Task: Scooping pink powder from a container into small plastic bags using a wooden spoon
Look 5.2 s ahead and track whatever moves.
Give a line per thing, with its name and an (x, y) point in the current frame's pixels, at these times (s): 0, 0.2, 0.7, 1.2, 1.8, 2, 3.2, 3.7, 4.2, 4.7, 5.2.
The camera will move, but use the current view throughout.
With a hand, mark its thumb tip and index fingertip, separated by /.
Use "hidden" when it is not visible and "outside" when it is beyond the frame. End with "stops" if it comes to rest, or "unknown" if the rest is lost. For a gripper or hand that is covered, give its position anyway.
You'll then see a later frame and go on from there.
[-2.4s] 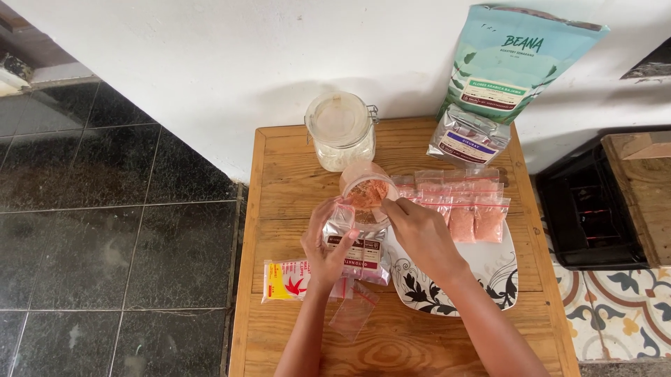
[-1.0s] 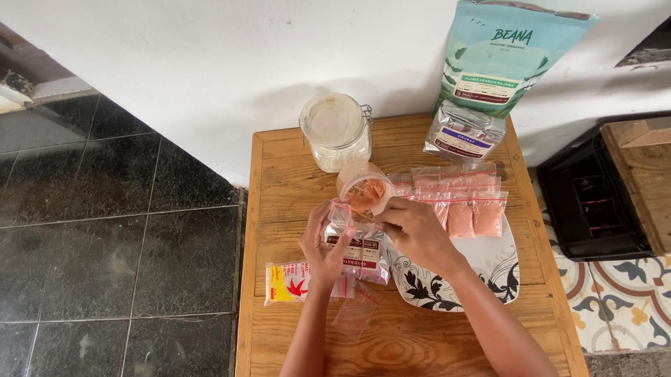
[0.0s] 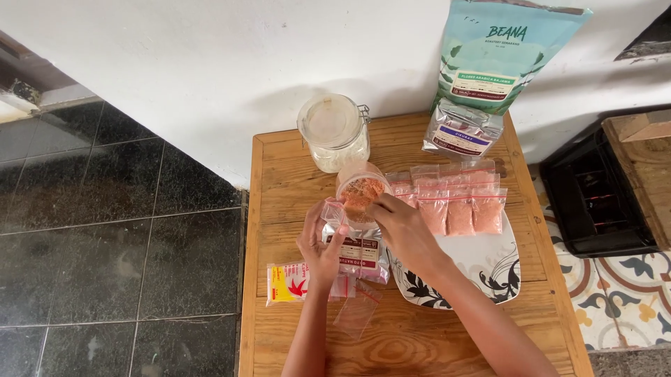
small wooden spoon: (370, 199) (374, 201) (372, 210) (363, 213) (378, 208) (373, 211) (360, 212) (372, 207) (392, 192) (398, 199) (397, 207)
small clear zip bag: (333, 217) (333, 217) (334, 216) (333, 217) (333, 218) (334, 218) (331, 214) (329, 214) (331, 218) (348, 223) (352, 226)
left hand: (347, 223)/(333, 198) (347, 223)/(334, 199) (345, 224)/(332, 200) (344, 224)/(331, 200) (347, 224)/(332, 200) (348, 225)/(332, 201) (343, 222)/(327, 198) (341, 222)/(327, 200) (343, 224)/(328, 202) (363, 229)/(346, 206) (373, 233)/(352, 208)
right hand: (376, 214)/(368, 219) (389, 213)/(379, 216) (381, 219)/(379, 221) (376, 218)/(370, 219) (396, 220)/(385, 221) (393, 223)/(380, 226) (368, 220)/(363, 224) (381, 211)/(377, 204) (413, 190)/(412, 182) (427, 191)/(428, 184) (426, 198)/(427, 191)

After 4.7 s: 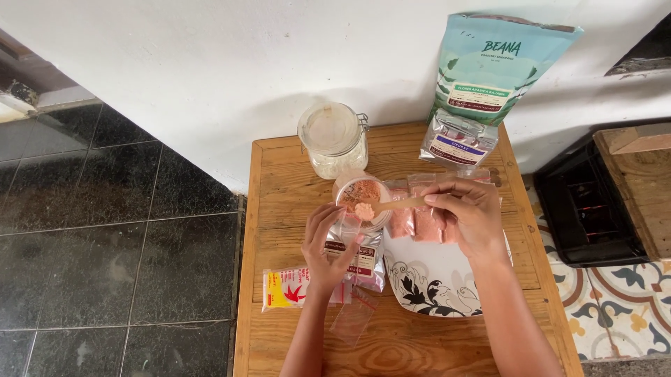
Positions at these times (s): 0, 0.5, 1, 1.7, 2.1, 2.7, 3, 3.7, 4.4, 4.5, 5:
small wooden spoon: (396, 204) (395, 212) (381, 228) (389, 208) (373, 207) (368, 218) (365, 220) (381, 205) (398, 204) (395, 207) (387, 220)
right hand: (425, 196)/(425, 190) (424, 203)/(424, 197) (404, 230)/(389, 231) (416, 208)/(408, 208) (386, 213)/(379, 216) (378, 223)/(376, 235) (376, 222)/(373, 230) (401, 200)/(401, 194) (425, 196)/(426, 188) (425, 199)/(425, 192) (411, 220)/(412, 214)

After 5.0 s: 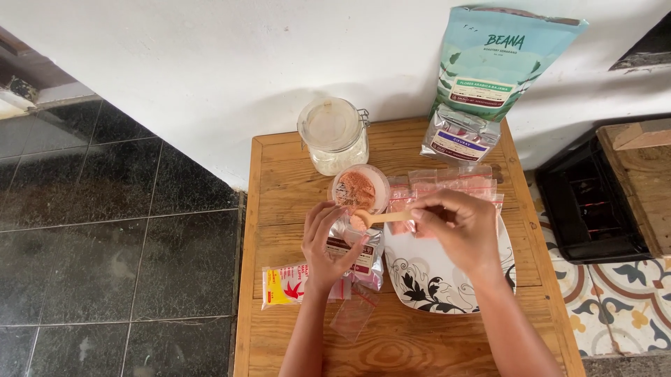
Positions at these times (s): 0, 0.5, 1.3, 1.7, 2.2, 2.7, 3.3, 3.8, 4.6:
small wooden spoon: (388, 217) (371, 232) (385, 195) (382, 197) (378, 203) (376, 209) (371, 214) (375, 213) (402, 203)
right hand: (412, 217)/(413, 211) (390, 244)/(386, 242) (399, 202)/(397, 205) (395, 201)/(392, 206) (396, 209)/(392, 217) (397, 219)/(394, 228) (383, 226)/(383, 235) (388, 221)/(388, 218) (433, 194)/(433, 189)

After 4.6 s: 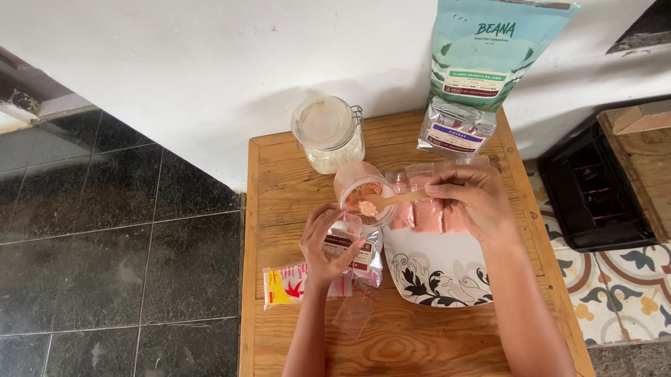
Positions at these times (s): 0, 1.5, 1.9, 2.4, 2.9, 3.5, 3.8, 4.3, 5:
small wooden spoon: (398, 199) (356, 228) (392, 203) (370, 200) (367, 205) (364, 209) (366, 209) (376, 211) (392, 213)
right hand: (428, 189)/(429, 184) (369, 232)/(360, 229) (419, 210)/(413, 213) (383, 202)/(381, 209) (380, 210)/(379, 216) (373, 215)/(372, 219) (374, 214)/(376, 213) (393, 213)/(393, 212) (416, 217)/(418, 216)

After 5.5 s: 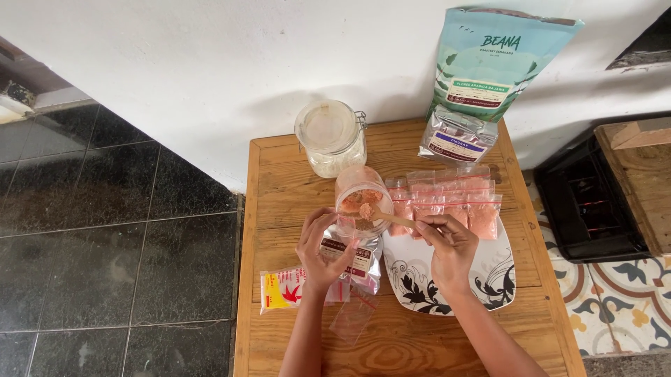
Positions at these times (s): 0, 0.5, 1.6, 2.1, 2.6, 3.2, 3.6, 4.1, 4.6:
small wooden spoon: (394, 219) (398, 221) (377, 222) (342, 225) (363, 216) (386, 207) (373, 201) (375, 202) (370, 208)
right hand: (415, 224)/(419, 222) (427, 221)/(429, 218) (403, 212)/(402, 213) (355, 217)/(347, 227) (346, 220)/(343, 227) (411, 220)/(409, 220) (383, 208)/(381, 213) (388, 207)/(386, 216) (391, 215)/(384, 222)

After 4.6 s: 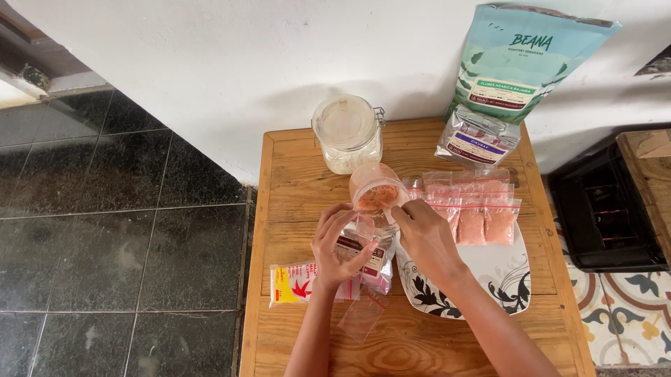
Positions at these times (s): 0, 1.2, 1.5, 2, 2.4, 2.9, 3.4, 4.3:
small wooden spoon: (386, 207) (381, 213) (389, 222) (394, 219) (385, 231) (392, 224) (416, 223) (407, 222)
right hand: (407, 215)/(399, 222) (397, 222)/(394, 231) (401, 225)/(400, 230) (411, 225)/(412, 221) (399, 248)/(401, 245) (409, 239)/(408, 235) (446, 235)/(447, 230) (439, 220)/(438, 214)

